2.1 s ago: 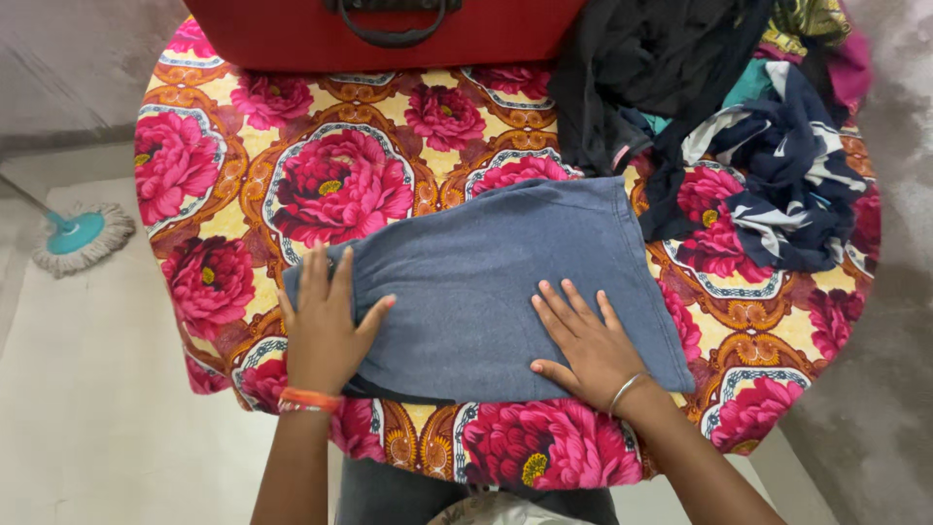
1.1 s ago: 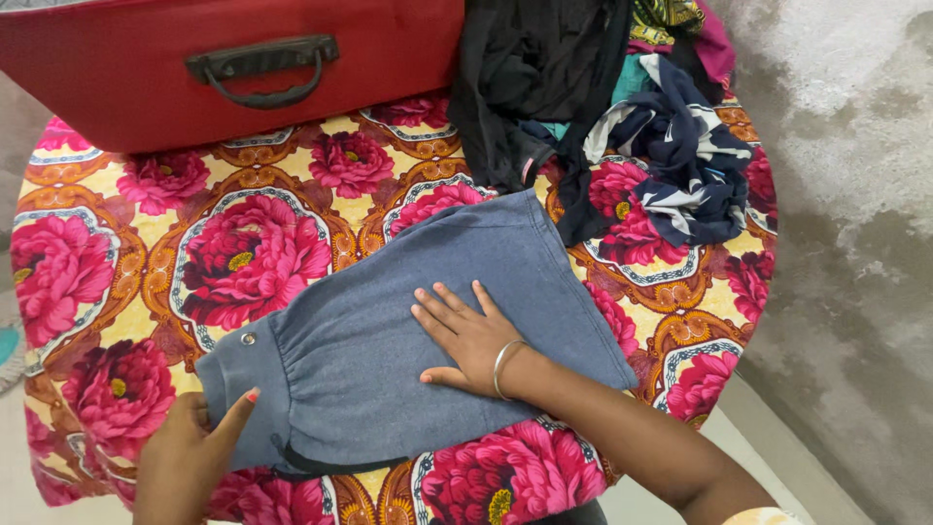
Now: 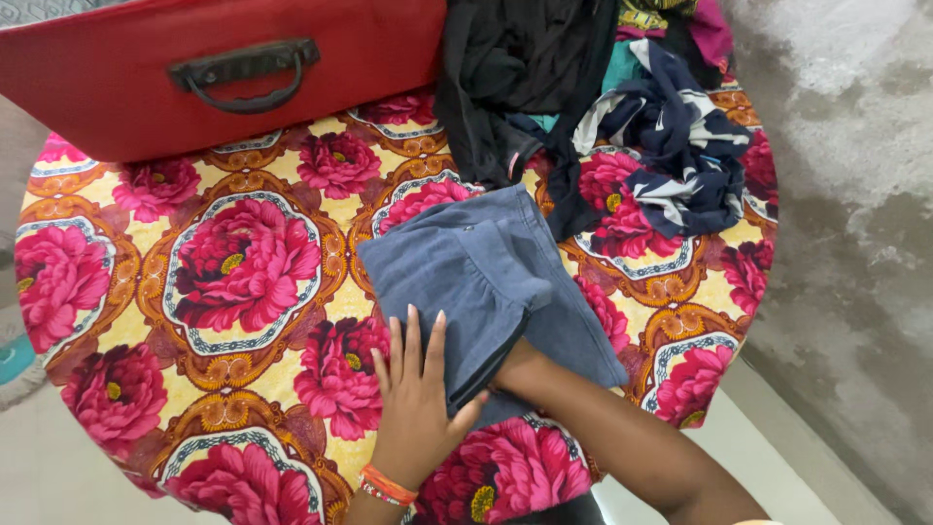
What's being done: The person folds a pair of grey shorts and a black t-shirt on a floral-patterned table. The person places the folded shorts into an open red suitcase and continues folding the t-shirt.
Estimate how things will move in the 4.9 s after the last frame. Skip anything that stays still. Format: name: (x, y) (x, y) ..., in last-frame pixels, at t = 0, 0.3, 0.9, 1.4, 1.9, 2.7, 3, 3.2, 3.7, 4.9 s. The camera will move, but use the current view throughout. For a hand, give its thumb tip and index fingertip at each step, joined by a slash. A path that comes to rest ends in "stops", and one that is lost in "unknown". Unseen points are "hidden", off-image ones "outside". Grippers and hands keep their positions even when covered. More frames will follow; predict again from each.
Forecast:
grey-blue shorts: (481, 299) (476, 290) (467, 309) (467, 309) (467, 309) (459, 313) (447, 323) (428, 338) (360, 407) outside
left hand: (483, 398)/(439, 315) (462, 398)/(451, 320) (498, 418)/(477, 344) (502, 353)/(465, 277) (445, 378)/(465, 314) (425, 382)/(441, 348) (435, 402)/(446, 349) (405, 393)/(440, 347) (355, 428)/(378, 385) outside
right hand: (451, 360)/(437, 322) (495, 339)/(497, 315) (574, 302)/(606, 240) (511, 336)/(528, 273) (511, 338)/(530, 274) (506, 408)/(498, 321) (548, 353)/(510, 319) (540, 340)/(494, 312) (514, 386)/(483, 347) outside

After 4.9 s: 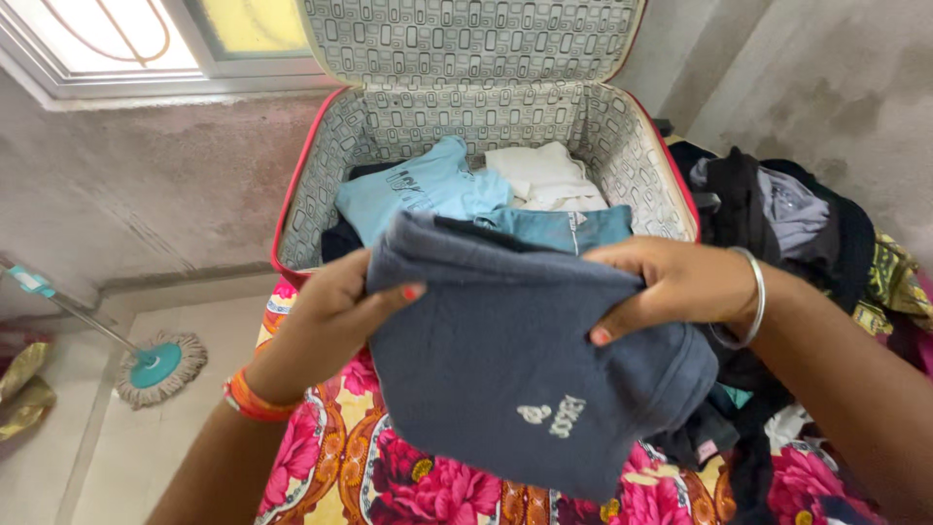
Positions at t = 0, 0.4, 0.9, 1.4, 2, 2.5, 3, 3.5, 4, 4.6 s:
grey-blue shorts: (532, 357) (483, 158) (549, 131) (553, 197) stops
light blue printed t-shirt: (415, 187) (415, 187) (415, 187) (415, 187) (408, 210) (419, 191) (426, 170) (411, 190) stops
left hand: (420, 290)/(429, 268) (421, 87)/(423, 74) (496, 172)/(505, 154) (504, 246)/(518, 227) (356, 212)/(341, 223) (389, 171)/(387, 177) (401, 129)/(422, 126) (362, 141)/(329, 95) (400, 265)/(390, 220) (465, 364)/(449, 317)
right hand: (598, 346)/(557, 310) (553, 133)/(536, 107) (612, 163)/(583, 155) (614, 250)/(575, 233) (535, 209)/(520, 199) (482, 229)/(467, 200) (503, 207)/(476, 184) (473, 127)/(464, 98) (463, 230)/(467, 210) (694, 241)/(701, 219)

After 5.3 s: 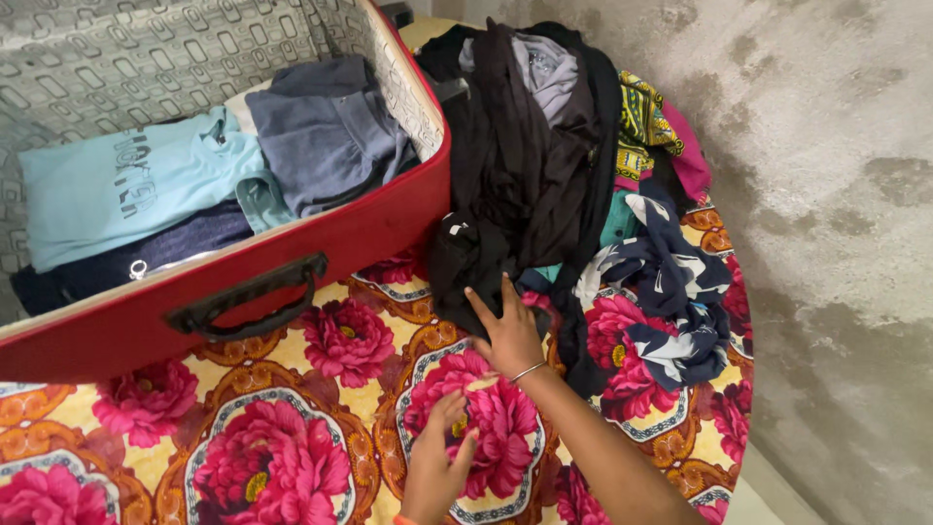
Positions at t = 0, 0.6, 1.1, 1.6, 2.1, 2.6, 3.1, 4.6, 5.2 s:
black t-shirt: (474, 274) (440, 413) (439, 439) (451, 493) (442, 471) (457, 482) (447, 491) (431, 487) outside
left hand: (470, 430)/(451, 391) (413, 430)/(387, 392) (409, 469)/(360, 436) outside (410, 517)/(381, 507) (378, 524)/(355, 512) (313, 500)/(307, 485) (417, 511)/(407, 520) outside/(269, 518)
right hand: (475, 335)/(470, 286) (479, 420)/(467, 411) (498, 416)/(489, 399) (543, 419)/(540, 403) (516, 403)/(517, 382) (553, 385)/(553, 372) (517, 435)/(518, 424) (480, 465)/(476, 458) (508, 448)/(503, 428)

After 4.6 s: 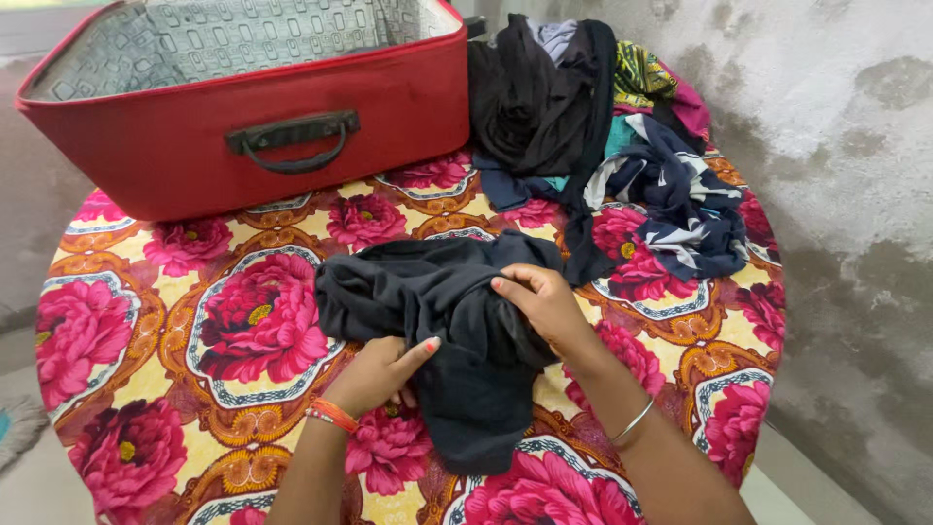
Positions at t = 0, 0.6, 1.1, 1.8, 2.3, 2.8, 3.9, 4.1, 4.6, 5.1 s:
black t-shirt: (445, 321) (341, 318) (373, 304) (399, 286) (371, 324) (361, 182) (448, 362) (442, 346) (460, 319) (445, 319)
left hand: (428, 342)/(418, 374) (243, 313)/(286, 284) (204, 315)/(257, 270) (205, 310)/(257, 265) outside unknown
right hand: (495, 283)/(492, 285) (524, 263)/(520, 256) (518, 317)/(514, 292) (582, 231)/(568, 191) (744, 208)/(706, 112) (659, 84)/(629, 66) (635, 350)/(617, 319) (601, 363)/(607, 316) (426, 423)/(412, 354) (441, 444)/(413, 412)

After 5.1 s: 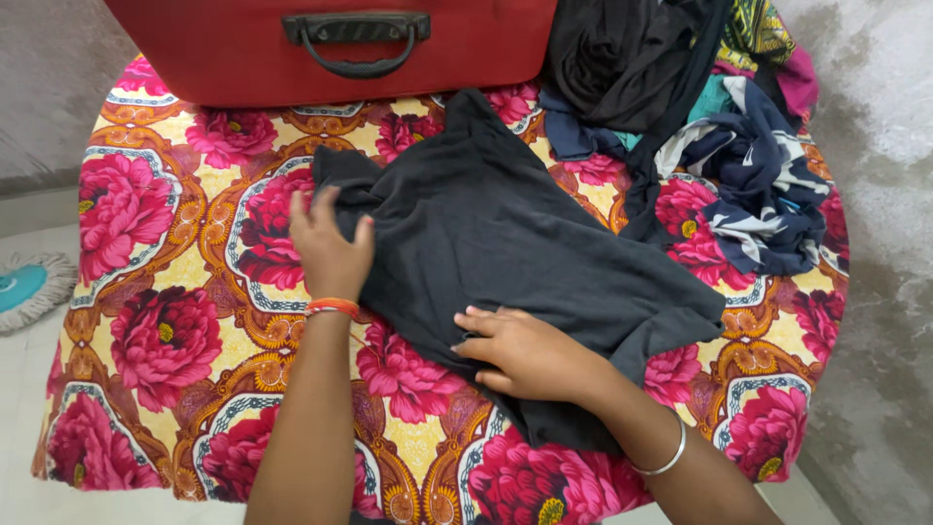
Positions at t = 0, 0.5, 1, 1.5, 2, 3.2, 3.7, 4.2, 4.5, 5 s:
black t-shirt: (503, 262) (508, 279) (509, 274) (530, 298) (452, 294) (462, 294) (479, 319) (481, 258) (481, 291) (472, 295)
left hand: (369, 221)/(331, 192) (364, 232)/(361, 235) (409, 265)/(395, 304) (405, 228)/(413, 225) (176, 232)/(163, 200) (396, 244)/(370, 227) (393, 203)/(359, 159) (358, 153)/(330, 123) (405, 218)/(353, 172) (398, 231)/(353, 184)
right hand: (480, 385)/(456, 349) (548, 427)/(531, 416) (586, 412)/(566, 381) (676, 449)/(632, 413) (688, 371)/(637, 358) (596, 232)/(615, 216) (634, 281)/(659, 262) (673, 211)/(701, 182) (614, 243)/(644, 194) (609, 258)/(622, 227)

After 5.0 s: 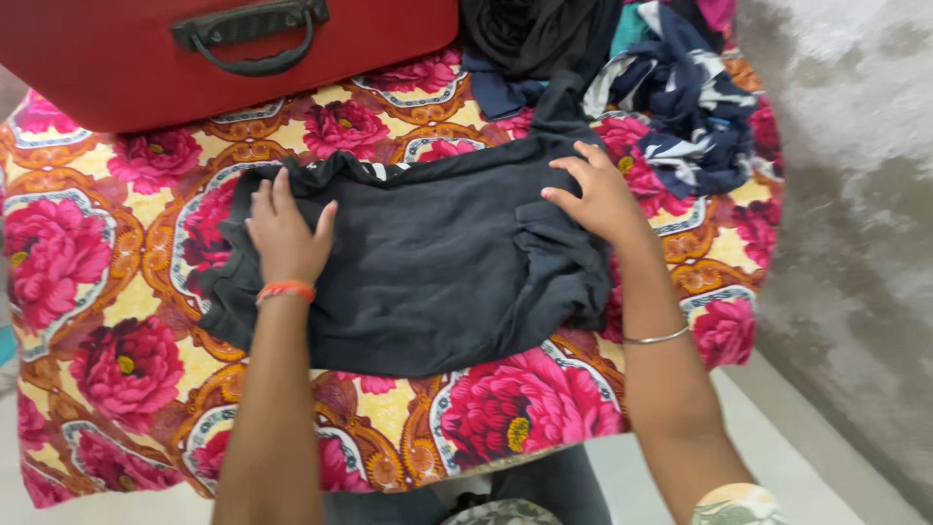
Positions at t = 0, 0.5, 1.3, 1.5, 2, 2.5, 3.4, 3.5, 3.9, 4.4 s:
black t-shirt: (423, 260) (421, 248) (444, 310) (444, 305) (436, 267) (452, 283) (468, 287) (469, 287) (462, 274) (464, 282)
left hand: (334, 211)/(278, 172) (289, 363)/(283, 328) (295, 473)/(253, 459) (255, 471)/(242, 440) (244, 413)/(192, 404) (186, 459)/(169, 449) (331, 369)/(299, 333) (335, 370)/(304, 330) (336, 368)/(303, 327) (298, 362)/(275, 335)
right hand: (544, 198)/(553, 165) (579, 320)/(588, 276) (726, 378)/(744, 334) (725, 338)/(734, 315) (662, 311)/(685, 288) (742, 317)/(751, 300) (635, 251)/(654, 213) (628, 235)/(641, 202) (662, 207)/(679, 197) (635, 274)/(652, 232)

